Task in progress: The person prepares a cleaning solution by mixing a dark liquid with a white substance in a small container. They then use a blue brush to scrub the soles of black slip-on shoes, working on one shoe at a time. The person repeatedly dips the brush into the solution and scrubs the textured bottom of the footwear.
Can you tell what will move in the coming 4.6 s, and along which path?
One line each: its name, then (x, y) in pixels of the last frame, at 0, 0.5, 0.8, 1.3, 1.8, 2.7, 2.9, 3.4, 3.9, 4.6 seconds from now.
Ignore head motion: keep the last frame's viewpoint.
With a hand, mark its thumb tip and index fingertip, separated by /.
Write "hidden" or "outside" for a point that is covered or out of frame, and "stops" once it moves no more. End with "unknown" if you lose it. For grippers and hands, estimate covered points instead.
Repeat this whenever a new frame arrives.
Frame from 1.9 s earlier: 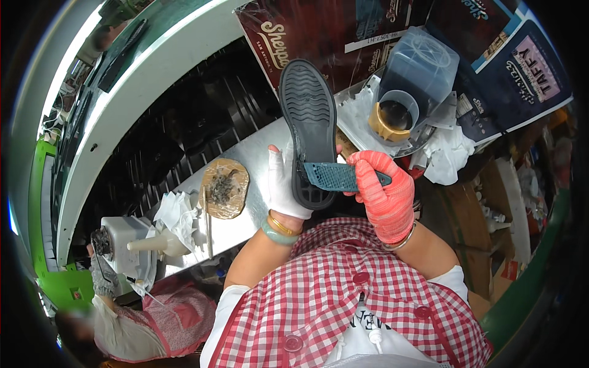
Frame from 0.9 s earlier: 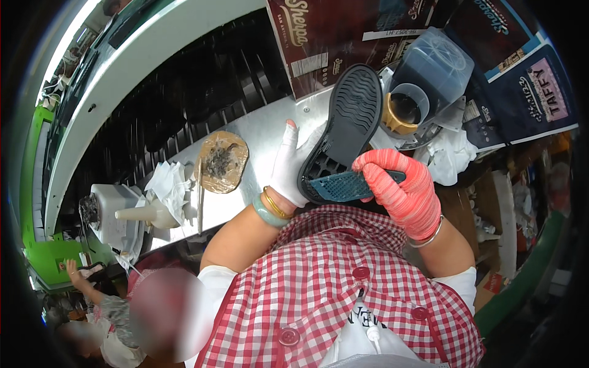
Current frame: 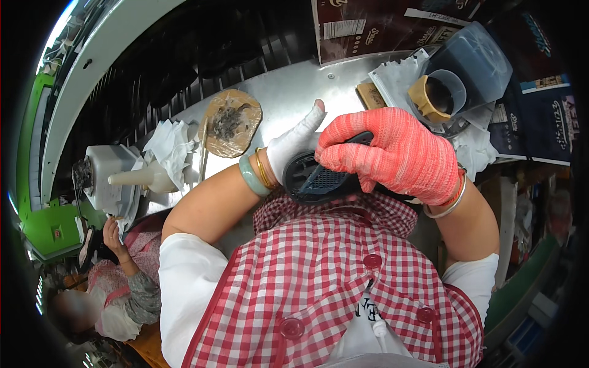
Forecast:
blue brush: (329, 175) (333, 174) (363, 177) (471, 101) (455, 102) (404, 122) (412, 109) (442, 82) (408, 119) (375, 156)
black shoe sole: (349, 180) (344, 182) (336, 177) (285, 80) (324, 124) (380, 85) (385, 83) (377, 98) (380, 96) (364, 108)
left hand: (315, 95)/(364, 146) (300, 96)/(351, 148) (298, 104)/(344, 155) (247, 102)/(281, 78) (281, 140)/(318, 144) (341, 119)/(383, 108) (350, 133)/(383, 115) (344, 162)/(375, 133) (335, 137)/(374, 128) (310, 114)/(359, 127)
right hand: (330, 155)/(325, 156) (349, 151)/(340, 153) (385, 162)/(375, 161) (490, 100)/(483, 95) (473, 98)/(466, 95) (437, 124)/(423, 110) (441, 115)/(432, 104) (469, 88)/(457, 78) (440, 114)/(424, 108) (402, 148)/(391, 142)

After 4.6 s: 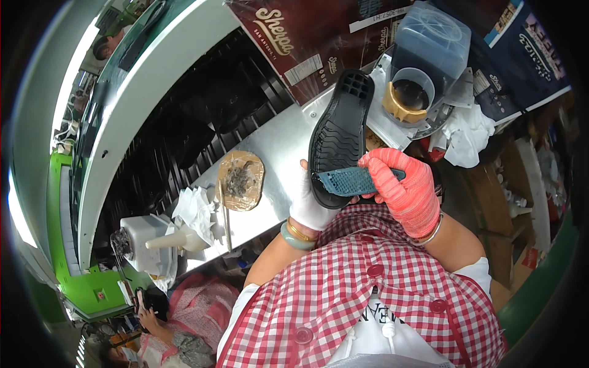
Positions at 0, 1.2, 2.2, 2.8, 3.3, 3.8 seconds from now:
blue brush: (351, 181) (271, 193) (309, 172) (329, 169) (323, 199) (493, 131)
black shoe sole: (341, 138) (300, 193) (295, 176) (303, 177) (312, 185) outside
left hand: (294, 160)/(343, 156) (269, 170)/(291, 178) (265, 151)/(281, 175) (267, 155)/(289, 173) (282, 161)/(309, 178) outside
right hand: (372, 165)/(363, 163) (269, 177)/(273, 179) (311, 154)/(312, 159) (353, 160)/(344, 155) (356, 217)/(342, 204) (504, 187)/(509, 155)

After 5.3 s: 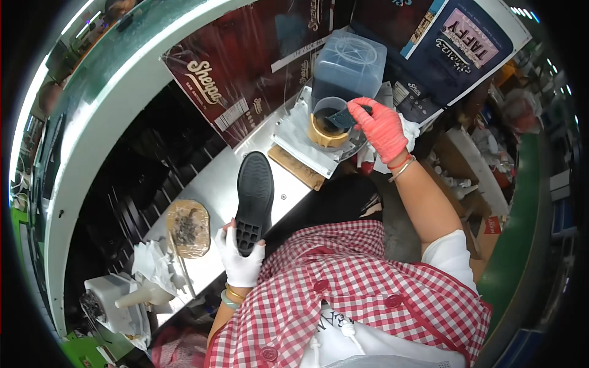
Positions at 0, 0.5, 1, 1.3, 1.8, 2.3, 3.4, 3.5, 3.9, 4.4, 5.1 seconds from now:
blue brush: (342, 118) (346, 108) (342, 120) (326, 149) (286, 184) (286, 208) (271, 242) (264, 243) (248, 249) (252, 247) (300, 208)
black shoe sole: (254, 201) (261, 202) (262, 176) (262, 183) (262, 177) (257, 178) (271, 200) (267, 206) (277, 239) (274, 243) (259, 223)
left hand: (260, 244)/(229, 220) (242, 218)/(264, 207) (248, 207)/(257, 178) (228, 202)/(260, 183) (222, 204)/(263, 179) (218, 200)/(255, 171) (222, 197)/(274, 183) (224, 195)/(277, 186) (224, 196)/(279, 198) (226, 197)/(281, 211) (223, 206)/(261, 203)
right hand: (352, 106)/(350, 107) (357, 93)/(353, 92) (355, 104)/(349, 106) (351, 123)/(338, 129) (303, 164)/(295, 165) (301, 194)/(295, 191) (279, 225)/(275, 222) (270, 224)/(269, 224) (239, 234)/(245, 233) (245, 234)/(248, 232) (321, 185)/(314, 188)

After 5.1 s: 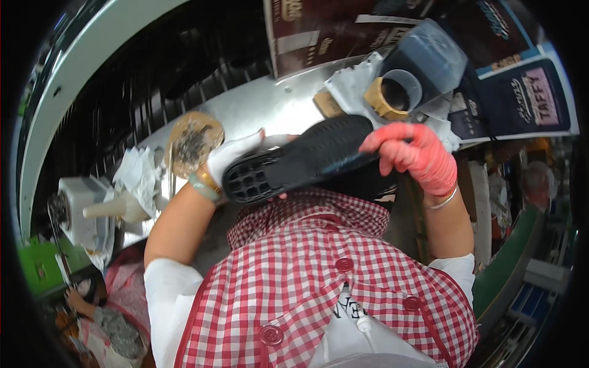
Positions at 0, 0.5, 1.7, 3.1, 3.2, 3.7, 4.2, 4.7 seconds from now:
blue brush: (350, 163) (408, 100) (354, 120) (346, 141) (341, 149) (311, 180) (248, 172) (246, 158)
black shoe sole: (299, 161) (264, 156) (330, 99) (325, 112) (323, 114) (311, 134) (273, 169) (253, 154)
left hand: (259, 127)/(296, 142) (222, 172)/(262, 172) (290, 138)/(335, 126) (277, 137)/(327, 133) (275, 134)/(323, 134) (252, 138)/(302, 137) (236, 132)/(276, 151) (232, 127)/(255, 149)
right hand: (385, 149)/(372, 149) (426, 92)/(420, 89) (386, 116)/(374, 108) (373, 127)/(359, 127) (367, 133)/(353, 135) (332, 164)/(320, 161) (253, 151)/(253, 151) (247, 136)/(251, 140)

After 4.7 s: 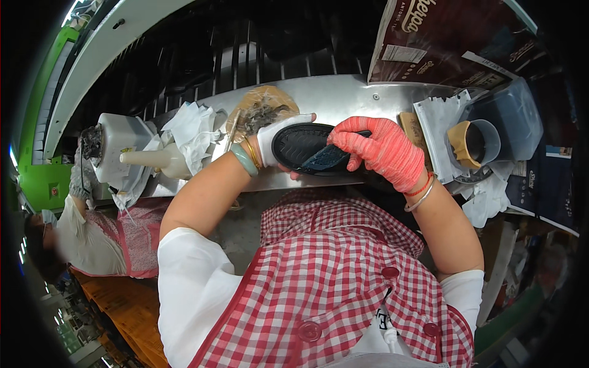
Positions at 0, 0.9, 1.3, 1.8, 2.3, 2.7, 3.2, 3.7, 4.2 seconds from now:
blue brush: (326, 157) (373, 163) (397, 170) (325, 161) (424, 130) (408, 157) (421, 159) (407, 120) (496, 168)
black shoe sole: (325, 151) (335, 153) (337, 157) (334, 162) (337, 136) (354, 132) (363, 146) (370, 154) (381, 154)
left hand: (311, 117)/(328, 146) (306, 120)/(314, 141) (310, 114)/(323, 146) (317, 121)/(334, 151) (278, 133)/(326, 131) (321, 176)/(341, 134) (325, 183)/(354, 146) (321, 189)/(357, 164) (300, 177)/(360, 149)
right hand: (336, 137)/(334, 140) (383, 145)/(378, 150) (416, 164)/(409, 162) (345, 197)/(338, 179) (449, 141)/(445, 122) (427, 145)/(422, 137) (437, 169)/(442, 151) (433, 96)/(424, 92) (507, 205)/(518, 183)

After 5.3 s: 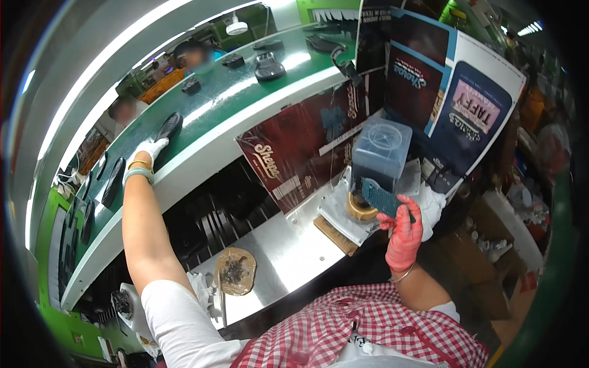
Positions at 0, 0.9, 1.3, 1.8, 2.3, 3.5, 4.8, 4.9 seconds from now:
blue brush: (384, 200) (376, 197) (379, 200) (318, 242) (310, 261) (294, 290) (365, 205) (368, 201)
black shoe sole: (167, 134) (297, 250) (301, 248) (305, 250) (299, 245) (310, 270) (250, 240) (251, 250)
left hand: (166, 141)/(151, 144) (293, 284)/(298, 254) (270, 259)/(304, 251) (266, 263)/(309, 251) (265, 261)/(300, 249) (272, 256)/(315, 259) (247, 262)/(263, 244) (242, 262)/(262, 247)
right hand: (404, 209)/(401, 198) (386, 185)/(384, 184) (390, 185)/(387, 187) (332, 226)/(325, 228) (321, 249)/(317, 250) (292, 274)/(295, 277) (382, 196)/(376, 196) (383, 192)/(380, 190)

